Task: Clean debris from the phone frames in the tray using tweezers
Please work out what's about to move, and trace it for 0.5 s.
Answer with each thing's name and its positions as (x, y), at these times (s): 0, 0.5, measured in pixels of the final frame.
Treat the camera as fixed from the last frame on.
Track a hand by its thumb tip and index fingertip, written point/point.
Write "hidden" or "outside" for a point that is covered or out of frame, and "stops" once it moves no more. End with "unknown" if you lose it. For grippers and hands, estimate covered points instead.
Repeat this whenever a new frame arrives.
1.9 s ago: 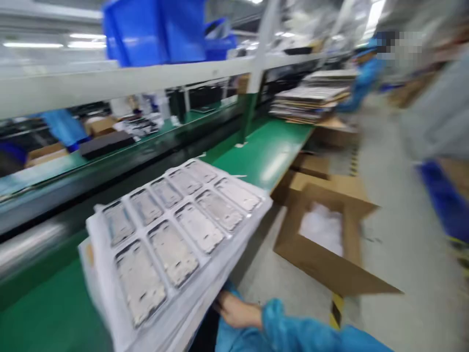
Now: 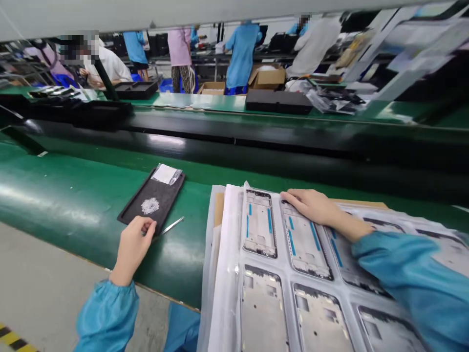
metal tweezers: (169, 228) (195, 220)
left hand: (155, 224)/(152, 227) (179, 226)/(173, 231)
right hand: (281, 195)/(287, 204) (289, 192)/(285, 191)

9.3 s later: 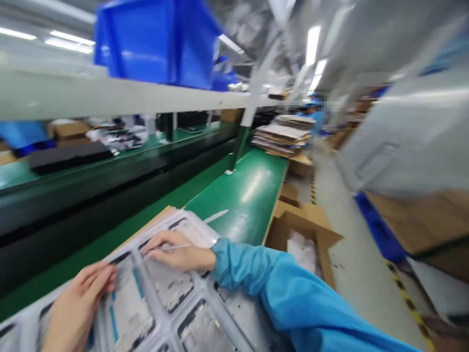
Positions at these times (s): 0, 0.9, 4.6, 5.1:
metal tweezers: (170, 248) (160, 264) hidden hidden
right hand: (146, 262)/(147, 258) (141, 279)/(145, 272) unknown

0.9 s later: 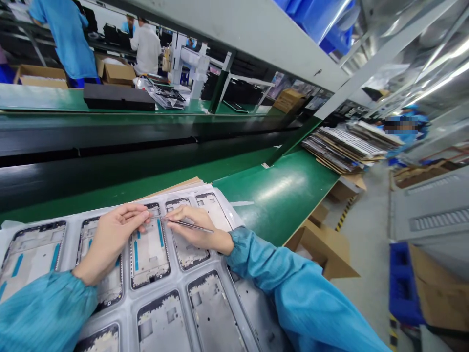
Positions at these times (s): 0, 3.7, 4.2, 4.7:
metal tweezers: (187, 224) hidden hidden (196, 211)

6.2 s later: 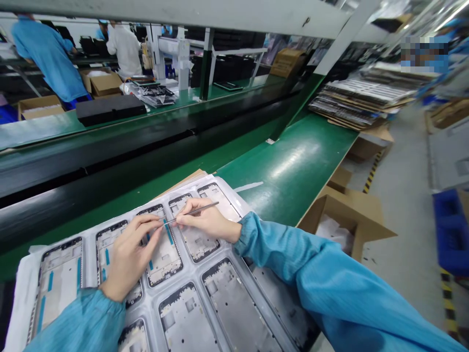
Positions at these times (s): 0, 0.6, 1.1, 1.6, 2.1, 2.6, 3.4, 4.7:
metal tweezers: (192, 212) (216, 177) (215, 178) (214, 174) (201, 182) (197, 186) (199, 186) (235, 187)
plastic tray of phone frames: (161, 288) (161, 288) (161, 288) (161, 288) (161, 288) (161, 288) (161, 288) (180, 292)
metal phone frame: (194, 232) (194, 221) (189, 220) (192, 224) stops
left hand: (160, 228)/(163, 226) (194, 241)/(203, 232) (189, 234)/(197, 237) (184, 232)/(183, 224) (176, 213)/(170, 200) (178, 214)/(173, 200) (179, 216)/(175, 199) (96, 232)/(99, 229)
right hand: (175, 223)/(185, 220) (198, 178)/(205, 182) (197, 179)/(202, 183) (199, 177)/(203, 182) (183, 192)/(188, 192) (183, 196)/(187, 195) (186, 197)/(190, 195) (220, 184)/(218, 182)

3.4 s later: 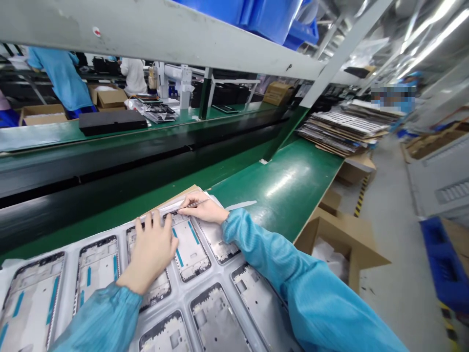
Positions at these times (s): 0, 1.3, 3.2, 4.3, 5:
metal tweezers: (193, 203) (230, 205) (222, 198) (219, 183) (198, 225)
plastic tray of phone frames: (150, 308) (167, 319) (163, 302) (153, 315) (153, 315)
left hand: (171, 234)/(168, 215) (81, 247)/(84, 244) unknown
right hand: (179, 213)/(184, 212) (215, 202)/(213, 199) (211, 195)/(206, 193) (212, 186)/(200, 181) (182, 232)/(188, 228)

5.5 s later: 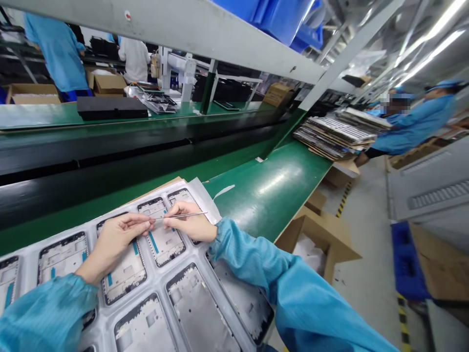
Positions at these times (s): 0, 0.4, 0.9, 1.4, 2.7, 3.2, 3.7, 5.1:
metal tweezers: (182, 215) (180, 213) (179, 213) (179, 211) (214, 180) (222, 177) (214, 176) (195, 174)
right hand: (161, 225)/(170, 219) (161, 223)/(170, 218) (162, 221)/(169, 218) (164, 216)/(171, 217) (203, 177)/(205, 179) (219, 178)/(208, 178) (203, 177)/(204, 178) (183, 181)/(187, 182)

